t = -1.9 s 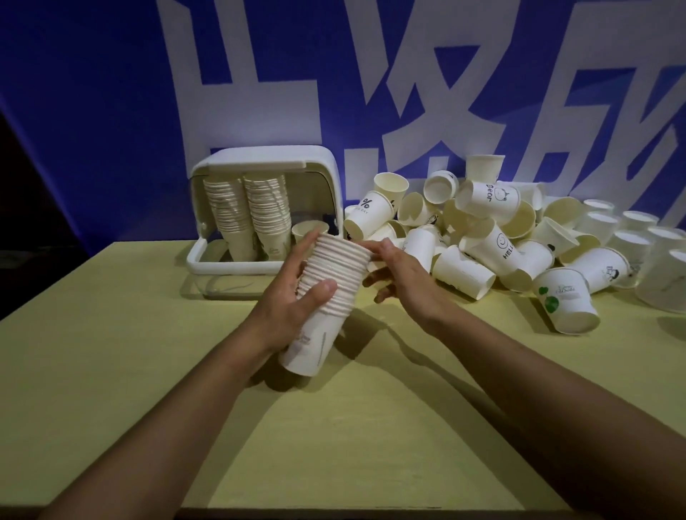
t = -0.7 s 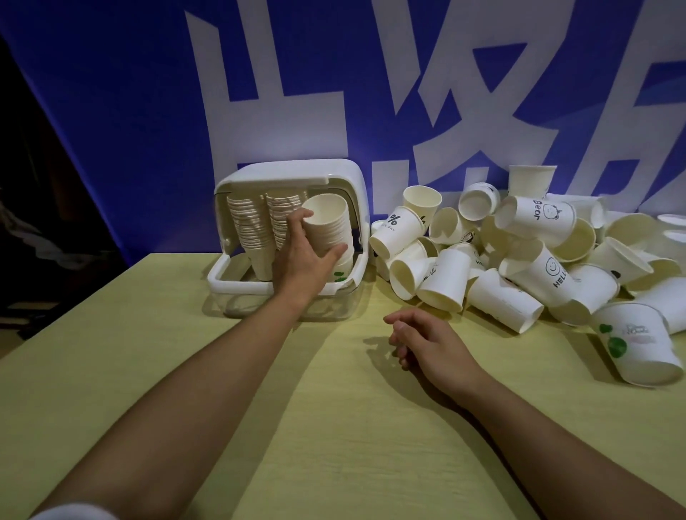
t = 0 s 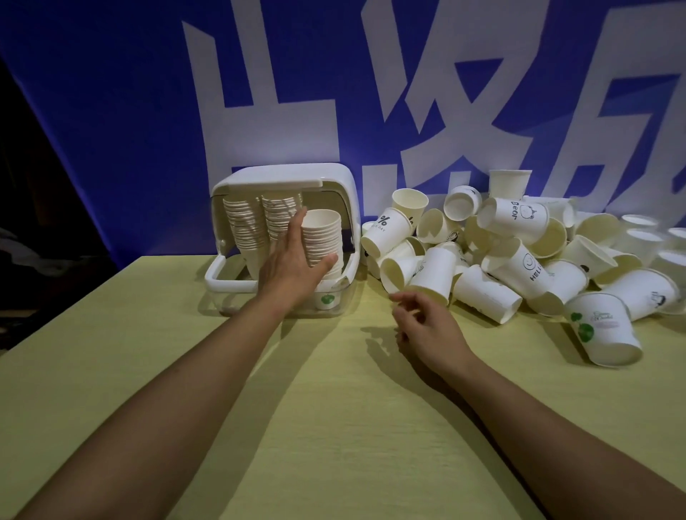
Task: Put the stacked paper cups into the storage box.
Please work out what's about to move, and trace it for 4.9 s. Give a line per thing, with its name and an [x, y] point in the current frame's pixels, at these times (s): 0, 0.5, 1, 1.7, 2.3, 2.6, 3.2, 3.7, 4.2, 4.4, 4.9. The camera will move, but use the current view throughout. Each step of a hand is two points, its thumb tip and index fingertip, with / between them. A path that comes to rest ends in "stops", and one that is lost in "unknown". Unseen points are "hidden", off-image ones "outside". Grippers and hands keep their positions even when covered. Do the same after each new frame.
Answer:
tall stack of paper cups: [323, 257] [319, 253] [319, 253] [319, 253] [319, 253] [319, 253] [319, 253] [319, 253] [319, 253] [326, 252] [327, 229]
paper cup with dark cartoon print: [434, 273] [434, 273] [425, 300] [382, 317] [383, 339] [393, 346] [400, 357] [346, 285] [310, 194] hidden hidden
white paper cup with black mark: [488, 293] [488, 293] [488, 293] [488, 293] [488, 293] [530, 378] [419, 302] [341, 244] [307, 170] hidden hidden
left hand: [335, 255]/[300, 206] [347, 291]/[348, 279] [350, 293]/[345, 272] [402, 340]/[383, 280] [399, 336]/[390, 287] [405, 344]/[400, 295] [423, 356]/[395, 272] [354, 261]/[328, 229] [324, 196]/[299, 168] [340, 234]/[313, 219] [342, 236]/[305, 205]
right hand: [398, 305]/[390, 296] [417, 306]/[400, 266] [425, 298]/[401, 282] [403, 298]/[390, 295] [458, 316]/[469, 300] [490, 381]/[469, 327] [440, 287]/[431, 256] [393, 330]/[383, 317] [389, 339]/[380, 334] stops

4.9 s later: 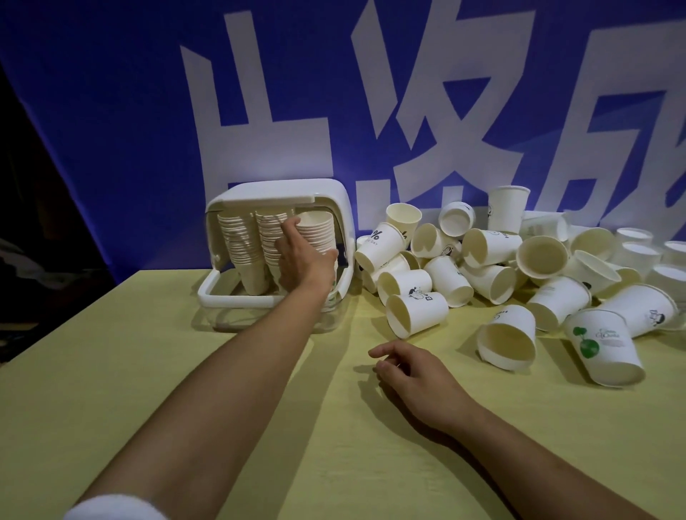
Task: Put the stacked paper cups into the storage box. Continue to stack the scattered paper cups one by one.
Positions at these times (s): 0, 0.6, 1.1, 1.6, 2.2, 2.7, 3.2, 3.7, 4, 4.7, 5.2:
tall stack of paper cups: [318, 244] [324, 232] [319, 246] [319, 246] [319, 246] [319, 246] [319, 246] [319, 246] [319, 246] [319, 246] hidden
paper cup with Bear print: [417, 313] [417, 313] [417, 313] [404, 314] [406, 316] [446, 343] [426, 336] [486, 369] [564, 397] [569, 393] outside
paper cup with HELLO smiley: [507, 337] [507, 337] [507, 337] [507, 337] [507, 337] [507, 337] [495, 338] [569, 331] [609, 370] [625, 375] hidden
paper cup with green leaves: [603, 346] [603, 346] [603, 346] [603, 346] [603, 346] [603, 346] [603, 346] [603, 346] [603, 346] [641, 331] outside
left hand: [334, 251]/[297, 221] [338, 240]/[305, 212] [346, 276]/[334, 262] [374, 362]/[381, 348] [382, 368]/[389, 346] [468, 333]/[430, 280] [444, 326]/[417, 287] [503, 373]/[489, 299] [599, 400]/[595, 321] [591, 385]/[590, 327] outside
right hand: [380, 360]/[369, 355] [380, 361]/[369, 355] [381, 357]/[370, 354] [409, 315]/[394, 289] [397, 322]/[410, 273] [509, 319]/[495, 302] [467, 354]/[486, 325] [574, 310]/[593, 269] [600, 359]/[558, 333] [632, 332]/[667, 286] outside

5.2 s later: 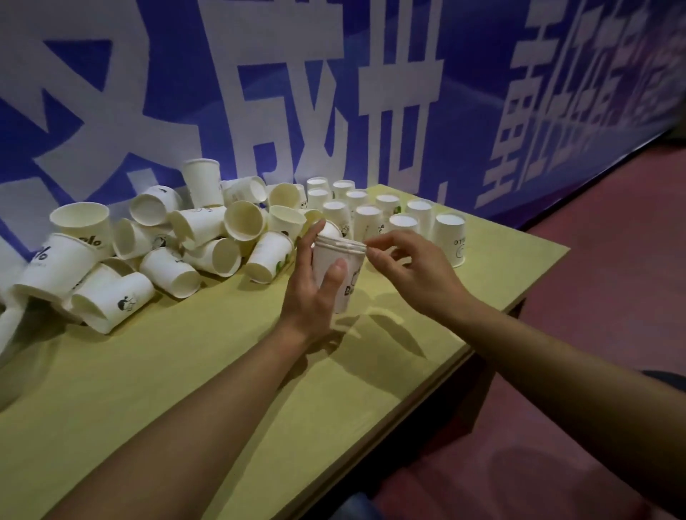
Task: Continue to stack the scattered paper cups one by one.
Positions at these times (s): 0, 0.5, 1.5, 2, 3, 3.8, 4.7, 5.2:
paper cup with Bear print: [337, 279] [331, 286] [332, 287] [335, 289] [342, 293] [326, 285] stops
paper cup with panda print: [402, 227] [401, 242] [340, 249] hidden hidden hidden hidden hidden
paper cup with smiley and lettering: [448, 238] [448, 238] [448, 238] [436, 246] [361, 215] hidden hidden hidden
paper cup with cartoon girl: [419, 217] [419, 217] [419, 217] [419, 217] hidden [414, 225] [392, 266] [375, 213]
left hand: [344, 256]/[322, 214] [334, 267]/[318, 235] [336, 271]/[313, 228] [342, 276]/[323, 235] [354, 281]/[332, 232] [334, 267]/[301, 224] [338, 271]/[307, 226] [341, 271]/[311, 227]
right hand: [368, 249]/[364, 241] [392, 237]/[401, 221] [363, 244]/[350, 235] [421, 236]/[438, 210] [361, 220]/[381, 172] [410, 217]/[425, 201] [393, 262]/[404, 235] [374, 211]/[390, 178]

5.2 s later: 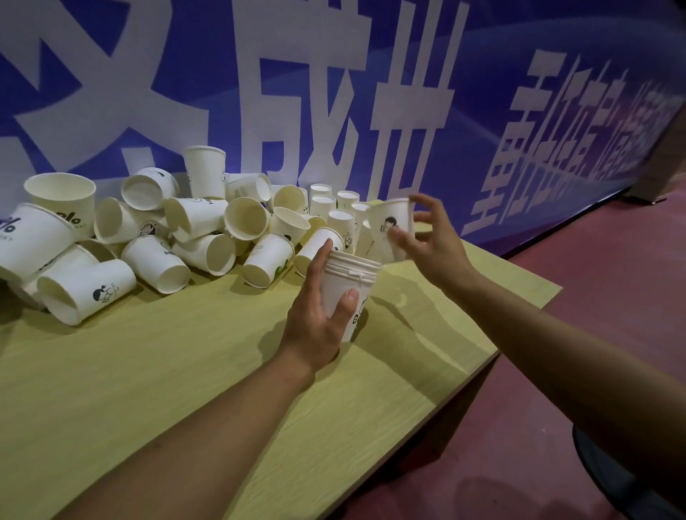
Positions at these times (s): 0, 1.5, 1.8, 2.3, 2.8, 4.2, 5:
paper cup with Bear print: [344, 305] [325, 294] [328, 296] [336, 299] [324, 294] [324, 295] [331, 297]
paper cup with cartoon girl: [390, 229] [324, 244] hidden hidden hidden hidden hidden
paper cup with thin lettering: hidden [394, 268] [387, 277] [373, 201] [322, 238] hidden hidden
paper cup with green logo: [391, 233] [391, 233] [391, 233] [391, 233] [391, 233] [386, 284] [332, 225]
left hand: [358, 287]/[330, 236] [334, 272]/[295, 231] [337, 273]/[298, 231] [349, 279]/[316, 231] [335, 271]/[299, 231] [335, 270]/[299, 230] [344, 277]/[309, 232]
right hand: [391, 227]/[410, 196] [395, 276]/[417, 248] [385, 281]/[407, 253] [372, 200]/[398, 170] [355, 246]/[349, 230] [377, 269]/[390, 240] [345, 226]/[351, 197]

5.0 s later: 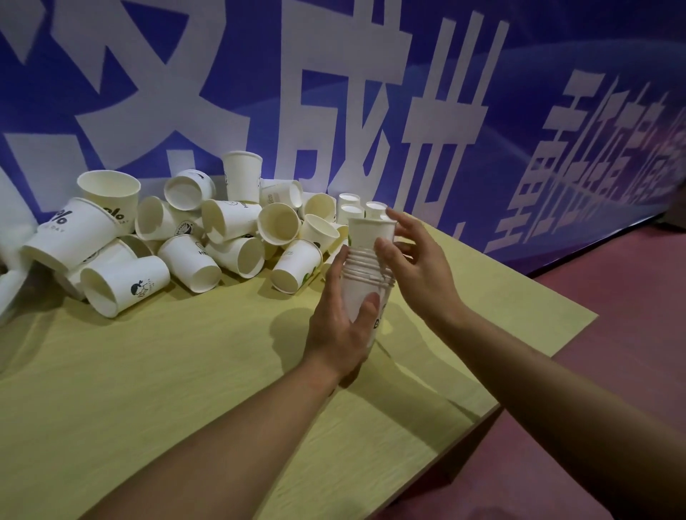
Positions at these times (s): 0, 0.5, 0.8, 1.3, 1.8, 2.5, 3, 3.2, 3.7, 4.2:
paper cup with Bear print: [363, 309] [335, 294] [335, 292] [339, 295] [346, 301] [346, 304] [343, 309] [346, 310] stops
paper cup with green logo: [371, 236] [333, 235] hidden hidden hidden hidden hidden hidden hidden hidden
paper cup with cartoon girl: [372, 236] [372, 236] [371, 242] [413, 288] [424, 286] [344, 243] hidden hidden hidden hidden
paper cup with cartoon girl: [396, 235] [396, 235] [396, 235] [396, 235] [396, 235] [396, 235] [393, 236] [395, 234] [394, 251] [402, 260]
left hand: [379, 289]/[345, 242] [346, 274]/[309, 242] [344, 272]/[309, 241] [348, 274]/[312, 241] [357, 277]/[323, 240] [373, 284]/[317, 237] [365, 285]/[309, 236] [365, 288]/[322, 238] [352, 266]/[326, 243] [358, 271]/[329, 240]
right hand: [382, 237]/[388, 209] [378, 234]/[379, 219] [376, 236]/[382, 228] [415, 295]/[433, 268] [409, 276]/[410, 247] [361, 258]/[359, 227] [390, 234]/[394, 213] [398, 233]/[405, 217] [397, 247]/[411, 233] [393, 258]/[400, 230]

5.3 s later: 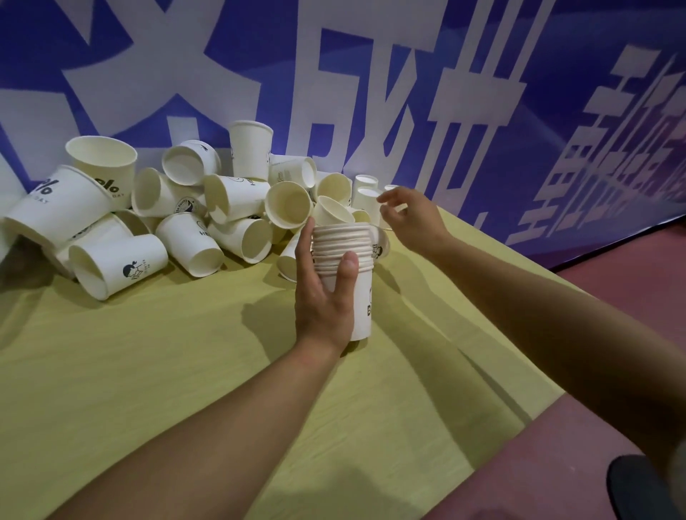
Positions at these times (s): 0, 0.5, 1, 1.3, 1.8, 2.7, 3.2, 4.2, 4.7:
paper cup with cartoon girl: [367, 206] [372, 203] [418, 239] [441, 273] [429, 224] [333, 219] hidden hidden hidden
paper cup with green print: [390, 193] [390, 193] [390, 193] [390, 193] [390, 193] [390, 193] [390, 206] [423, 189] [337, 214]
left hand: [353, 254]/[313, 216] [348, 251]/[312, 216] [351, 253]/[316, 216] [352, 255]/[317, 216] [364, 259]/[329, 214] [349, 254]/[297, 211] [342, 246]/[303, 213] [366, 260]/[327, 211] [359, 255]/[315, 210]
right hand: [383, 204]/[379, 196] [367, 199]/[372, 193] [434, 223]/[446, 219] [443, 278]/[470, 243] [425, 221]/[446, 191] [395, 208]/[401, 185] [394, 197]/[401, 192] [415, 208]/[442, 161] [375, 210]/[353, 207]

